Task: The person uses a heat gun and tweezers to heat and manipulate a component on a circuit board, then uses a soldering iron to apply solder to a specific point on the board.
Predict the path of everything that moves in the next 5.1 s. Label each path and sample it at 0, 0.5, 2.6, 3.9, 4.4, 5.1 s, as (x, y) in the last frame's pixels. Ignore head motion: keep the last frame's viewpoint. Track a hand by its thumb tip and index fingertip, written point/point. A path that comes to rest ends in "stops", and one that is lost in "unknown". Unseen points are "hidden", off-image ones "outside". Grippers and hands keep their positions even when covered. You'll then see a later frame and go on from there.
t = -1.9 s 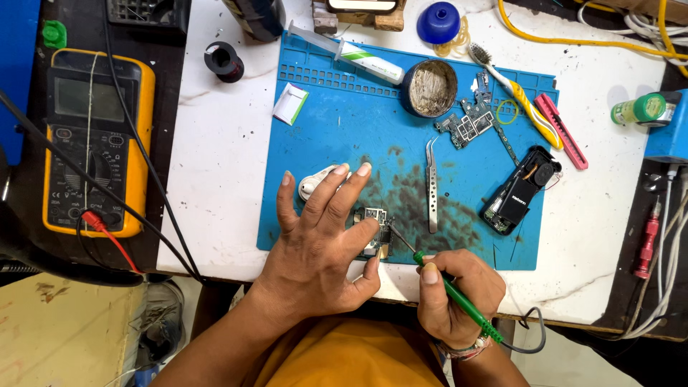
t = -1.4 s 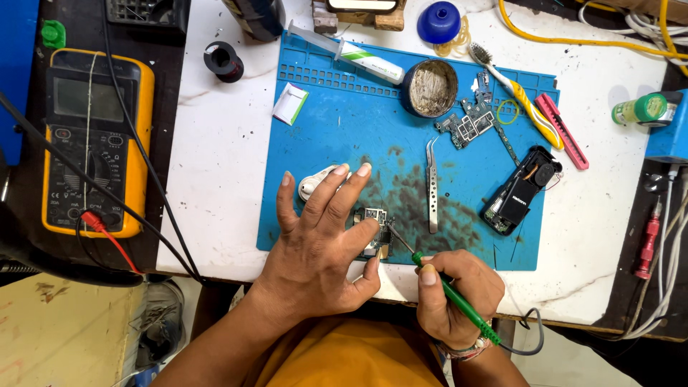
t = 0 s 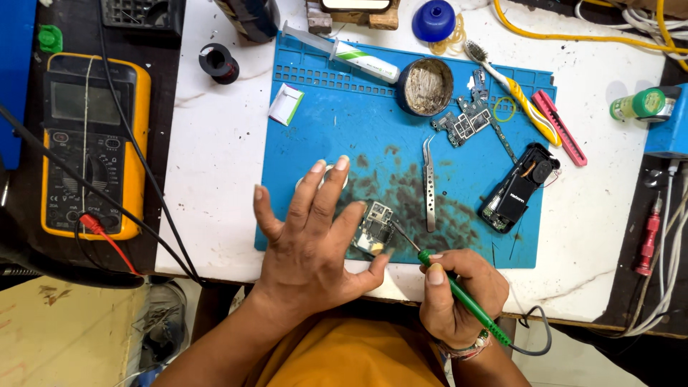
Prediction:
green soldering iron: (453, 286) (445, 292) (438, 289) stops
small circuit board with metal shields: (373, 228) (366, 216) stops
left hand: (383, 256)/(357, 212) (366, 256)/(364, 230) (366, 250)/(360, 241) stops
right hand: (439, 264)/(440, 260) (427, 271)/(434, 269) (419, 270)/(428, 269) stops

